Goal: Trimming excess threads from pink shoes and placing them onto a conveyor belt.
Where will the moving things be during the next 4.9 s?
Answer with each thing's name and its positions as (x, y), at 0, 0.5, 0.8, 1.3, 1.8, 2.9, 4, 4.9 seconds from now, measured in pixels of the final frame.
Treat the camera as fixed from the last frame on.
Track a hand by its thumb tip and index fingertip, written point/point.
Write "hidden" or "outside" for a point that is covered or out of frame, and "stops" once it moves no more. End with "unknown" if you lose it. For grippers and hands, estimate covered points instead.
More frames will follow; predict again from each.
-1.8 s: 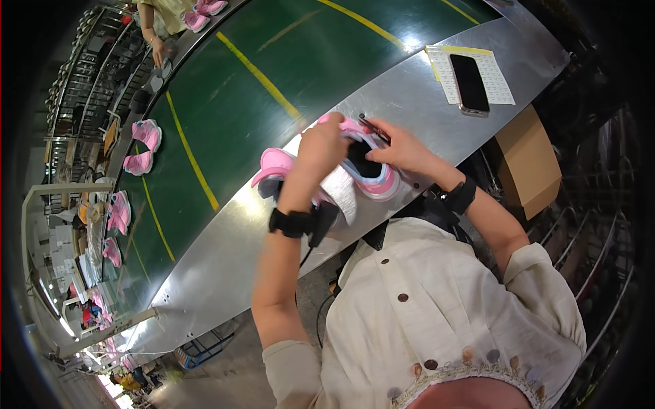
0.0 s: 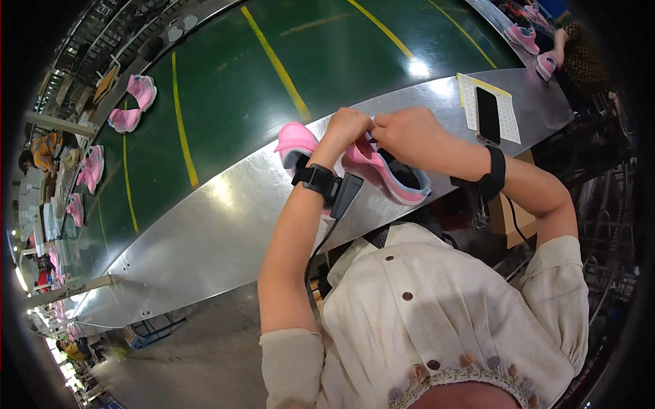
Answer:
pink sneaker with blue lining: (390, 173) (392, 159) (394, 160) (400, 149) (391, 130) outside stops
pink sneaker with blue lining: (299, 155) (299, 155) (299, 155) (330, 165) (357, 145) (308, 0) stops
small black thread snips: hidden (397, 159) (414, 121) (440, 128) (440, 128) (440, 128) (444, 113) hidden
left hand: (370, 127)/(369, 134) (383, 120)/(370, 124) (384, 123)/(374, 121) (321, 128)/(298, 108) (344, 133)/(329, 123) (280, 142)/(267, 137) (261, 143)/(260, 146) (265, 132)/(262, 135)
right hand: (385, 145)/(387, 139) (407, 164)/(400, 154) (418, 135)/(414, 122) (432, 175)/(423, 151) (397, 171)/(384, 152) (329, 11)/(327, 11) (434, 122)/(442, 120) (435, 86)/(433, 96)

